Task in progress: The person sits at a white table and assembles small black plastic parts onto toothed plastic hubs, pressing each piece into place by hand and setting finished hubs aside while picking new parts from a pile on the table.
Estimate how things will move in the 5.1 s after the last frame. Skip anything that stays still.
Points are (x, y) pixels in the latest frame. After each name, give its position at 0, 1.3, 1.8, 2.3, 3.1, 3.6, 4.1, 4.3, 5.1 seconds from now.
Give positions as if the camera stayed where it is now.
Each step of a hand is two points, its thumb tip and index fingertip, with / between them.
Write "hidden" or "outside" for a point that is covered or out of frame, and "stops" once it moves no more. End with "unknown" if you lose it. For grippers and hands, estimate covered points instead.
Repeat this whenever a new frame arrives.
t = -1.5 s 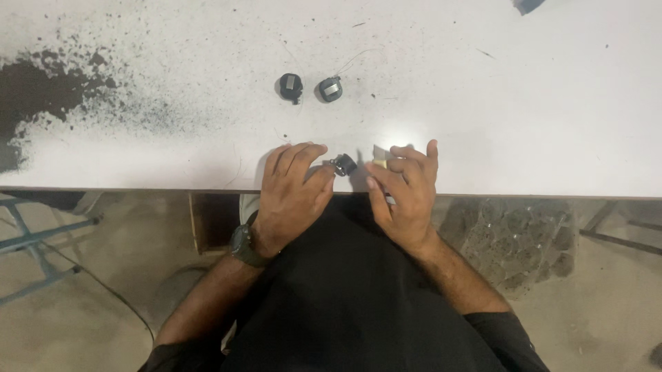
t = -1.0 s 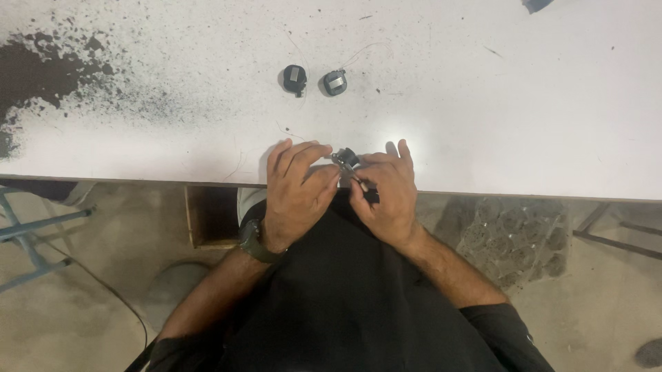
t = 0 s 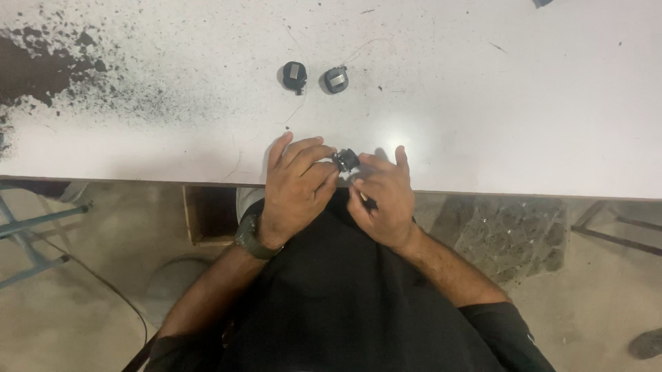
small blade with taped grip: (358, 190) (358, 152) (358, 152) (355, 153) (351, 156) (360, 152) (362, 199) (365, 186) (375, 141)
small black coil bobbin: (346, 160) (341, 170) (342, 172) (338, 174) (337, 176) (341, 176) (350, 176) (351, 177) (420, 92)
small black coil bobbin: (335, 80) (335, 80) (335, 80) (335, 80) (335, 80) (335, 80) (335, 80) (335, 80) (321, 160)
left hand: (335, 172)/(335, 168) (328, 167)/(330, 159) (322, 179)/(323, 171) (318, 182)/(320, 173) (323, 189)/(325, 180) (325, 184)/(318, 180) (339, 187)/(332, 183) (339, 189)/(333, 183) (313, 167)/(325, 147)
right hand: (353, 186)/(358, 184) (343, 184)/(350, 161) (341, 187)/(351, 164) (340, 188)/(347, 165) (338, 190)/(347, 170) (349, 190)/(352, 170) (359, 197)/(360, 190) (360, 195)/(358, 191) (372, 175)/(364, 156)

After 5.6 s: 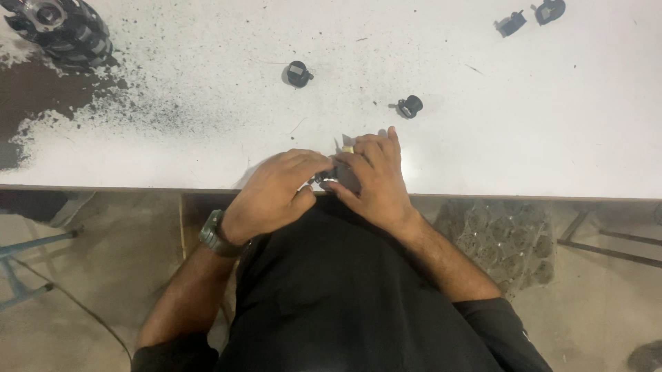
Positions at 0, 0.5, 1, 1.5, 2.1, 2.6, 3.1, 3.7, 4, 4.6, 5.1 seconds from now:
small blade with taped grip: (348, 145) (352, 161) (346, 196) (343, 198) (348, 205) (343, 202) (352, 153) (343, 160) (342, 160) (342, 163) (334, 194)
left hand: (309, 189)/(329, 164) (320, 188)/(321, 176) (323, 188)/(321, 180) (325, 189)/(323, 188) (322, 186)/(320, 185) (321, 187)/(322, 183) (310, 184)/(308, 164) (311, 191)/(312, 186) (309, 189)/(311, 182) (312, 182)/(312, 177) (314, 189)/(309, 186)
right hand: (333, 187)/(339, 161) (332, 187)/(346, 172) (345, 199)/(350, 190) (340, 197)/(340, 189) (340, 200)/(342, 195) (337, 195)/(337, 196) (337, 189)/(339, 168) (330, 193)/(336, 170) (329, 194)/(337, 172) (330, 197)/(334, 174) (337, 201)/(337, 192)

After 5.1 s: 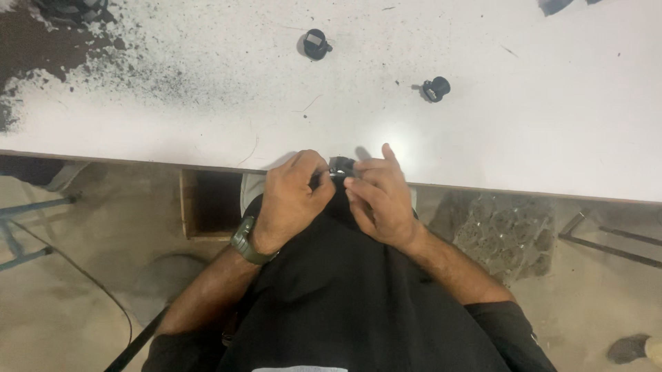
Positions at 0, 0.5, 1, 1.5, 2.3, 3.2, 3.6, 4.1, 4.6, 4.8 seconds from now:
small blade with taped grip: (346, 180) (355, 189) (407, 135) (374, 130) (394, 169) (341, 131) (354, 140) (372, 169) (354, 181) (353, 183)
small black coil bobbin: (341, 166) (341, 168) (424, 81) stops
small black coil bobbin: (316, 43) (316, 43) (316, 43) (337, 155) (339, 156) (334, 154) (336, 159) stops
left hand: (326, 173)/(321, 170) (330, 175)/(327, 173) (320, 75)/(296, 36) (326, 157)/(340, 140) (326, 161)/(350, 148) (325, 162)/(328, 155) (312, 180)/(313, 172) (339, 193)/(327, 172) (328, 173)/(327, 168) (327, 173)/(326, 172)
right hand: (349, 187)/(350, 178) (349, 187)/(352, 179) (404, 144)/(407, 136) (371, 167)/(363, 144) (382, 197)/(384, 183) (333, 172)/(338, 141) (340, 177)/(349, 153) (363, 173)/(368, 160) (349, 181)/(351, 172) (348, 181)/(350, 174)

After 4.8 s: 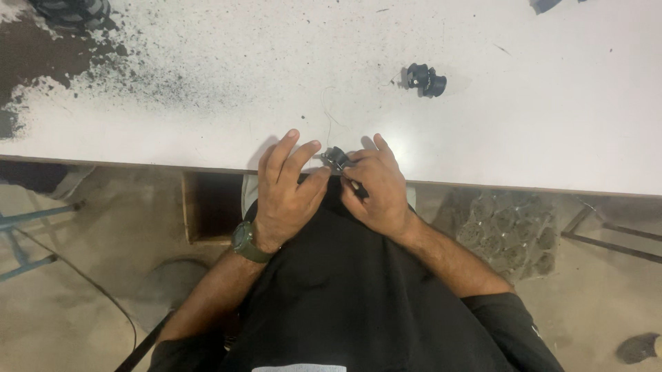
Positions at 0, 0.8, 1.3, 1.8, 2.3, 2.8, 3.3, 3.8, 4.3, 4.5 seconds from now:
small blade with taped grip: (352, 182) (349, 181) (350, 186) (343, 170) (350, 139) (352, 142) (352, 143) (349, 187) (362, 173) (438, 129)
small black coil bobbin: (335, 159) (335, 159) (335, 159) (335, 156) (331, 163) (332, 163) (330, 167) (341, 166) (358, 156) outside
left hand: (326, 172)/(325, 172) (323, 170)/(324, 167) (326, 173)/(327, 169) (323, 170)/(321, 157) (319, 166)/(318, 158) (317, 175)/(317, 169) (314, 171)/(310, 168) (329, 176)/(321, 174) (346, 172)/(343, 166) (352, 157)/(351, 155)
right hand: (347, 180)/(348, 173) (345, 180)/(348, 173) (346, 179)/(346, 179) (348, 175)/(345, 169) (339, 176)/(343, 156) (337, 179)/(345, 158) (340, 182)/(346, 161) (347, 187)/(350, 180) (369, 173)/(370, 166) (426, 134)/(437, 123)

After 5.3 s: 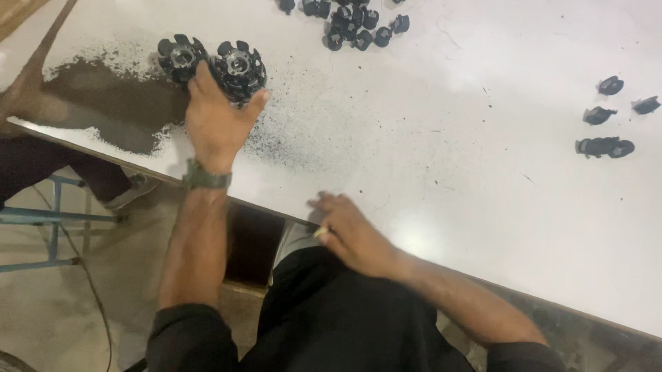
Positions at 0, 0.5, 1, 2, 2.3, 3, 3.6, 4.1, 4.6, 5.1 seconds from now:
small blade with taped grip: (321, 230) (424, 220) (443, 223) (417, 244) (415, 247) (411, 250) (415, 250) (412, 249) (419, 245) (417, 245)
toothed black hub with metal centre: (239, 65) (300, 144) (316, 166) (392, 234) stops
left hand: (267, 90)/(201, 56) (313, 167)/(308, 109) (329, 194)/(336, 133) (368, 242)/(367, 230) (398, 240)/(403, 224) (392, 243)/(394, 233) (394, 235)/(394, 230) (389, 231)/(387, 226) (388, 225)/(393, 215) (383, 222)/(387, 215)
right hand: (328, 232)/(329, 224) (427, 227)/(427, 225) (438, 235)/(454, 226) (409, 242)/(418, 236) (409, 247)/(419, 240) (406, 247)/(414, 240) (409, 248)/(417, 242) (408, 247)/(413, 241) (413, 239)/(418, 236) (411, 239)/(417, 236)

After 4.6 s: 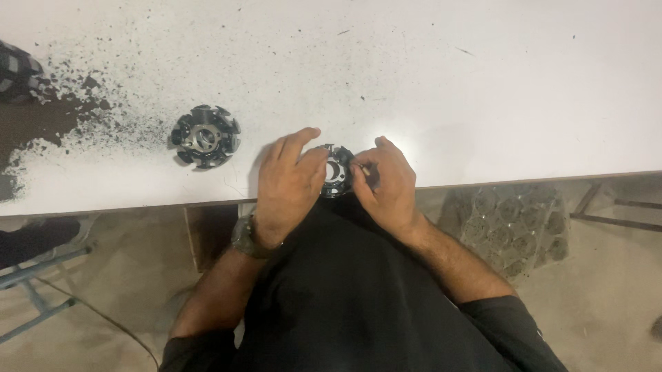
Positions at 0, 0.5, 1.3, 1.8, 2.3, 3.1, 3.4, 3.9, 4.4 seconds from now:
small blade with taped grip: (364, 170) (362, 171) (351, 182) (348, 186) (375, 147) (374, 169) (354, 180) (350, 181) (350, 177)
toothed black hub with metal centre: (330, 170) (331, 172) (337, 176) (337, 172) (355, 143) (414, 72) stops
toothed black hub with metal centre: (205, 137) (205, 137) (205, 137) (205, 137) (205, 137) (320, 172) stops
left hand: (325, 161)/(325, 148) (317, 161)/(319, 151) (324, 173)/(324, 159) (319, 176)/(322, 166) (286, 159)/(259, 131) (334, 189)/(332, 151) (329, 176)/(322, 166) (325, 176)/(321, 167) (328, 171)/(322, 169)
right hand: (357, 165)/(360, 161) (354, 167)/(358, 162) (347, 182)/(350, 174) (342, 185)/(346, 178) (366, 143)/(369, 136) (375, 174)/(382, 164) (349, 180)/(350, 169) (344, 179)/(345, 167) (346, 177)/(346, 165)

